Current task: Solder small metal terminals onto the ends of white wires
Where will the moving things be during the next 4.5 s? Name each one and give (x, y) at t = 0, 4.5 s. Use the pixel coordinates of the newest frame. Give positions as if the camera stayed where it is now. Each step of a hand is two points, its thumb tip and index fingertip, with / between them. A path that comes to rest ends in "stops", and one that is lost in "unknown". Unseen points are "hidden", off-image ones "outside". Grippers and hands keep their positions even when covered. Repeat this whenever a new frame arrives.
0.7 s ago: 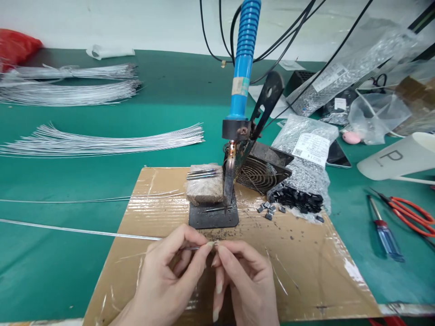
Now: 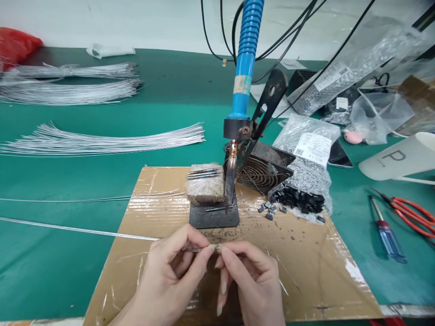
pair of white wires: (95, 233) (72, 204)
left hand: (213, 247)/(208, 261) (94, 257)/(89, 273)
right hand: (223, 247)/(216, 257) (203, 280)/(201, 260)

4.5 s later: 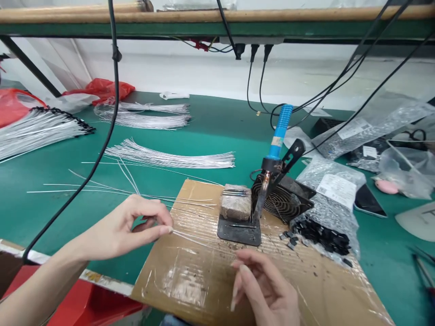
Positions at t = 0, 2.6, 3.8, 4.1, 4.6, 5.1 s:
pair of white wires: (151, 217) (147, 213) (173, 213) stops
left hand: (171, 228)/(165, 239) (234, 272)/(233, 288) (241, 256)/(237, 266) (242, 256)/(237, 266) (241, 255)/(235, 271) (239, 258)/(233, 274)
right hand: (241, 264)/(235, 255) (243, 276)/(244, 293) (270, 259)/(260, 275) (255, 257)/(243, 258) (250, 257)/(244, 264) (250, 259)/(247, 272)

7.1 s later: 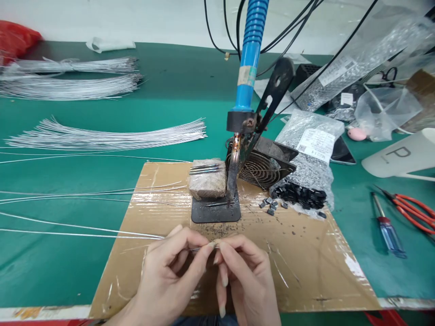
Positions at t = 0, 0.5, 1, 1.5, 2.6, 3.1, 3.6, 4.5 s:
pair of white wires: (95, 232) (93, 232) (88, 234) (88, 233) (87, 233) (88, 233) (87, 233) (84, 234)
right hand: (222, 242)/(216, 261) (223, 245)/(214, 260) (230, 240)/(215, 242) (218, 244)/(211, 251) (221, 249)/(215, 255) (222, 247)/(216, 261) (221, 248)/(218, 265) (220, 249)/(209, 255)

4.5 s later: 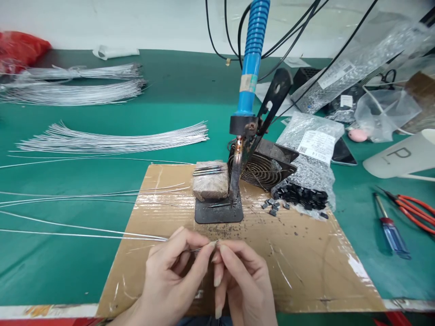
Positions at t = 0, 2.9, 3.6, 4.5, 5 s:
pair of white wires: (95, 232) (102, 200) stops
pair of white wires: hidden (73, 241) (74, 243) (115, 228) (127, 235)
left hand: (206, 247)/(207, 254) (137, 245)/(126, 261) (149, 248)/(163, 250) (191, 251)/(204, 237) (220, 273)/(228, 277)
right hand: (224, 247)/(213, 254) (243, 270)/(237, 262) (219, 263)/(222, 286) (240, 256)/(236, 273) unknown

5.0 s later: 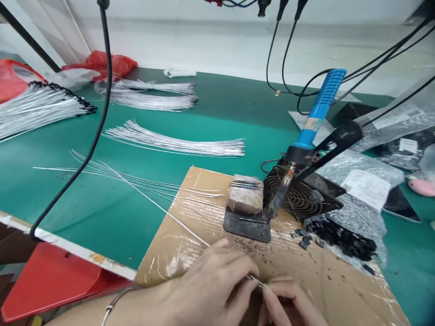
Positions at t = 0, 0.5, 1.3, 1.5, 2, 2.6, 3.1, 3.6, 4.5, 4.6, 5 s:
pair of white wires: (173, 218) (161, 205) (177, 211) stops
left hand: (248, 281)/(254, 289) (253, 270)/(249, 285) (252, 259)/(245, 270) (251, 259)/(246, 270) (248, 257)/(244, 270) (247, 259)/(241, 273) (247, 260)/(244, 273) (246, 258)/(243, 272) (250, 255)/(243, 267) stops

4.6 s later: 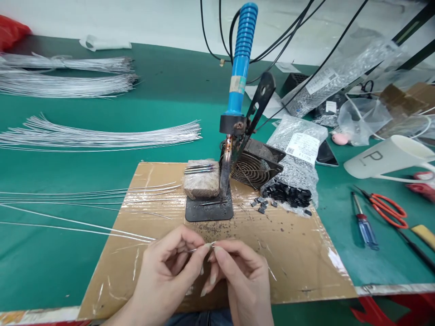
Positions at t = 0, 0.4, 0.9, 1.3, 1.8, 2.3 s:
left hand: (207, 244)/(202, 257) (208, 245)/(204, 258) (204, 249)/(201, 260) (205, 249)/(205, 260) (203, 254)/(204, 264) (203, 253)/(202, 263)
right hand: (217, 249)/(211, 251) (217, 248)/(213, 252) (220, 250)/(215, 263) (220, 250)/(214, 258) (221, 250)/(216, 262) (220, 249)/(217, 265)

